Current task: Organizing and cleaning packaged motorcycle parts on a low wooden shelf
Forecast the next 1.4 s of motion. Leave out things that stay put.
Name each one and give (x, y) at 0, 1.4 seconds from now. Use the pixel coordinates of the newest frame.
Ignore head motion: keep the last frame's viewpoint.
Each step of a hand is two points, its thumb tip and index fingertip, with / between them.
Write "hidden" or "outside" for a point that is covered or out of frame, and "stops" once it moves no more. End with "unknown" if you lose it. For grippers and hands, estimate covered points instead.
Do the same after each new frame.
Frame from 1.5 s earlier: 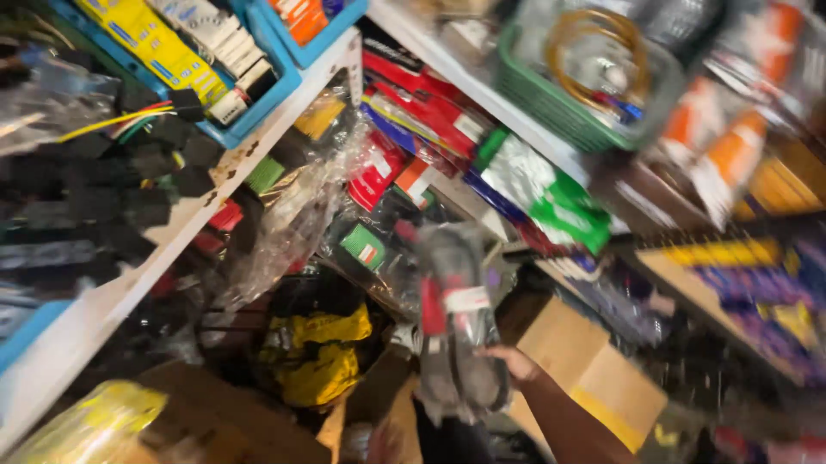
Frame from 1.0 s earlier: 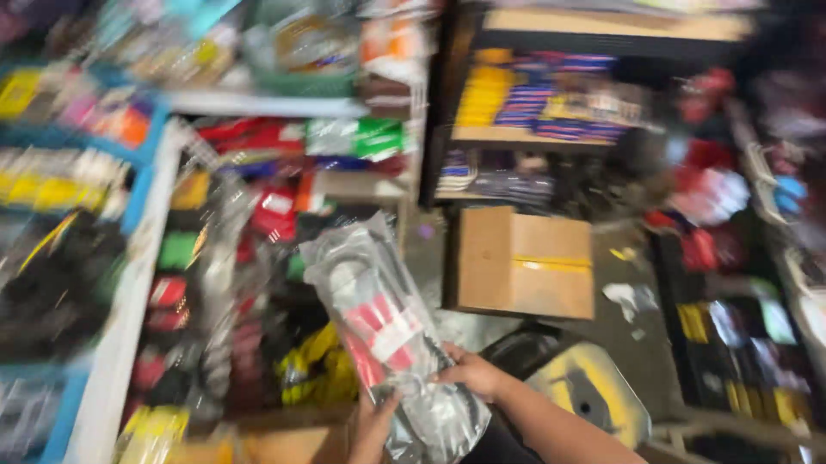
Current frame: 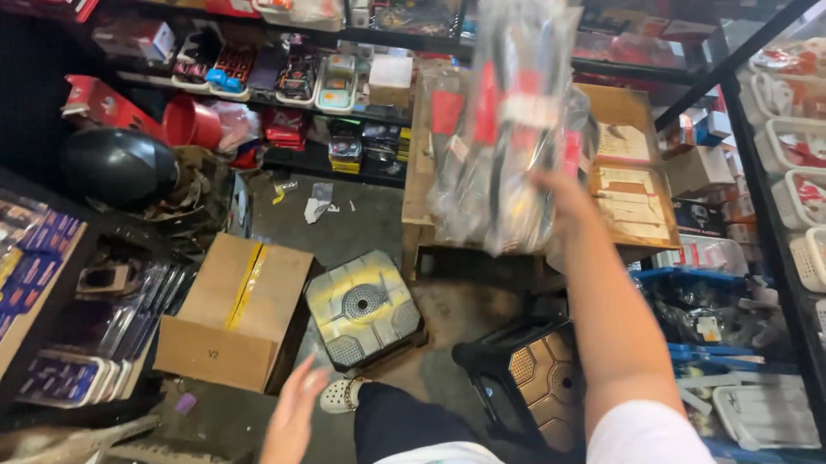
left hand: (311, 390)/(312, 361) outside
right hand: (537, 180)/(529, 177) (278, 408)/(251, 380)

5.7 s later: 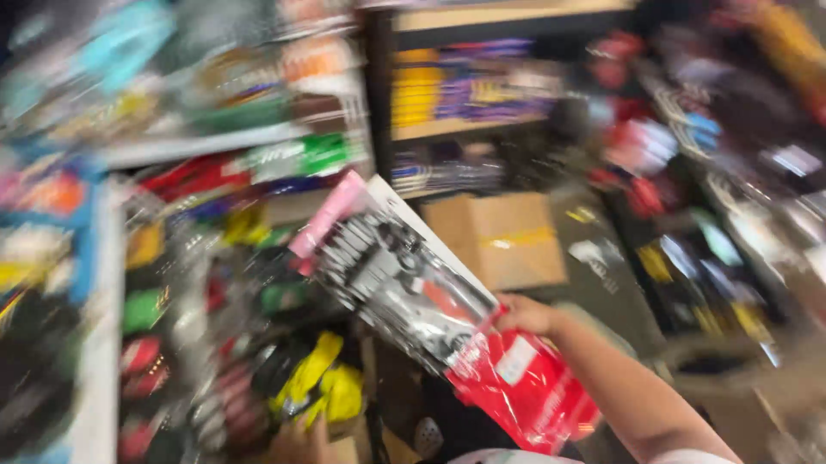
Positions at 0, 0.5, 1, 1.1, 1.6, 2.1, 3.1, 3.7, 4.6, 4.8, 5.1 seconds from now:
red and black scooter belt packs: (439, 309) outside outside outside outside outside outside stops
right hand: (504, 329)/(490, 316) outside outside outside outside outside outside outside outside outside outside

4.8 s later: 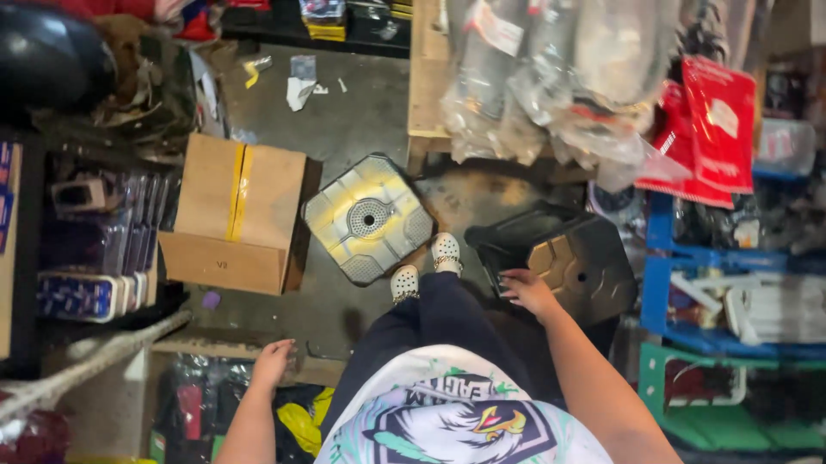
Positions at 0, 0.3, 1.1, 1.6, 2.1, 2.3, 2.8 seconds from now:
black plastic stool: (565, 268) (565, 268) (523, 244) (505, 269) (473, 297) (402, 319) (305, 255)
left hand: (288, 345)/(293, 341) (311, 354)/(315, 348) (355, 348)/(357, 336) (336, 264)/(337, 246) (390, 255)/(394, 226) (355, 221)/(342, 174) (264, 219)/(260, 209)
right hand: (507, 281)/(503, 276) (494, 270)/(493, 262) (520, 247)/(517, 264) (512, 273)/(514, 281) (507, 298)/(549, 316) (472, 302)/(506, 287) (370, 285)/(387, 253)

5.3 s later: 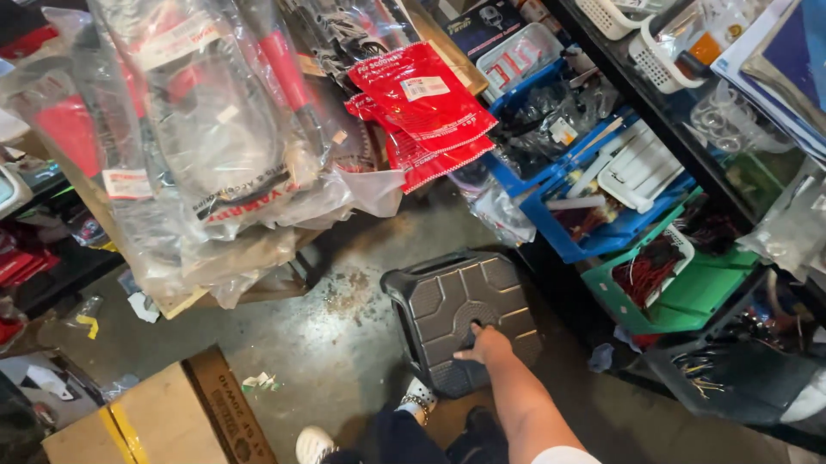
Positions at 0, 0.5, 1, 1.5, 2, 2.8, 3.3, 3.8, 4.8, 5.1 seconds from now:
bundle of drive belts in clear bags: (206, 90) (206, 90) (206, 90) (206, 90) (206, 90) (206, 90) (206, 90) outside outside outside
red and black scooter belt packs: (400, 71) (400, 71) (400, 71) (400, 71) (400, 71) (400, 71) (164, 92) (52, 174) (22, 426) (22, 426)
black plastic stool: (467, 322) (464, 239) (464, 239) (464, 239) hidden hidden hidden hidden hidden hidden
right hand: (455, 353)/(472, 320) (539, 381)/(546, 358) (411, 349)/(421, 349) (413, 281)/(423, 280) (419, 283)/(412, 272) (377, 87)/(360, 58) (292, 149)/(237, 82) (185, 212)/(124, 190) (253, 220)/(206, 178) (280, 212)/(222, 141)

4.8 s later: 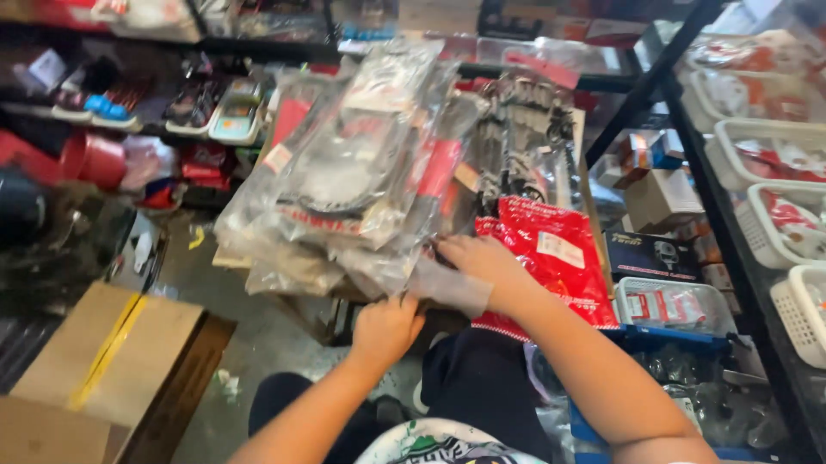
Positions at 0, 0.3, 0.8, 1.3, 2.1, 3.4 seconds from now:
bundle of drive belts in clear bags: (361, 142) (361, 142) (361, 142) (361, 142) (332, 168) (365, 163)
blue cleaning cloth: hidden hidden (411, 336) (400, 394) (449, 251) (530, 225)
left hand: (422, 319)/(412, 297) (412, 309)/(406, 317) (397, 370)/(412, 349) (347, 427)/(359, 416) (238, 270)/(184, 262) (231, 251)/(185, 233)
right hand: (435, 290)/(429, 250) (472, 293)/(477, 234) (471, 287)/(478, 235) (488, 286)/(492, 240) (461, 232)/(447, 185) (563, 217)/(562, 178)

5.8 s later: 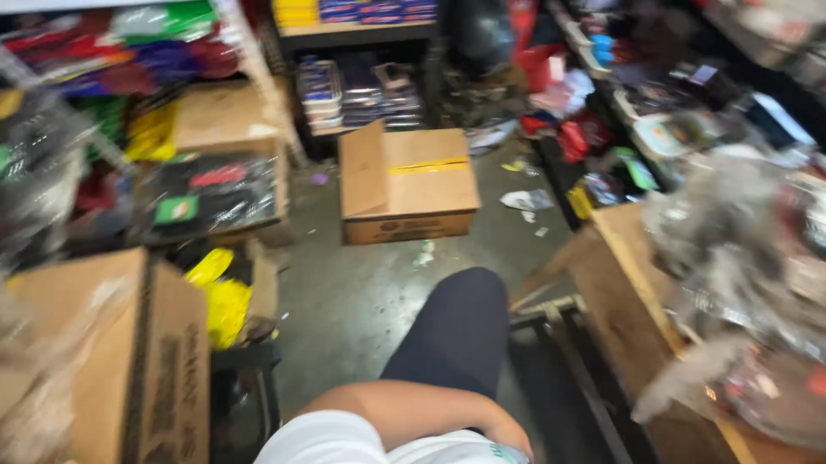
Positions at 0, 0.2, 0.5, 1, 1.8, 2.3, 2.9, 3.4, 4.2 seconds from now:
red and black scooter belt packs: outside outside outside outside outside outside (808, 459) (782, 446) (779, 455)
blue cleaning cloth: hidden hidden outside (790, 434) outside (770, 448) outside (780, 417) (724, 419)
left hand: (523, 463)/outside (561, 456)/(548, 459) (715, 449)/(734, 439) outside/(823, 413) outside/(819, 409) outside/(800, 402) (617, 381)/(634, 367) (609, 416)/(644, 365) (622, 421)/(630, 409)

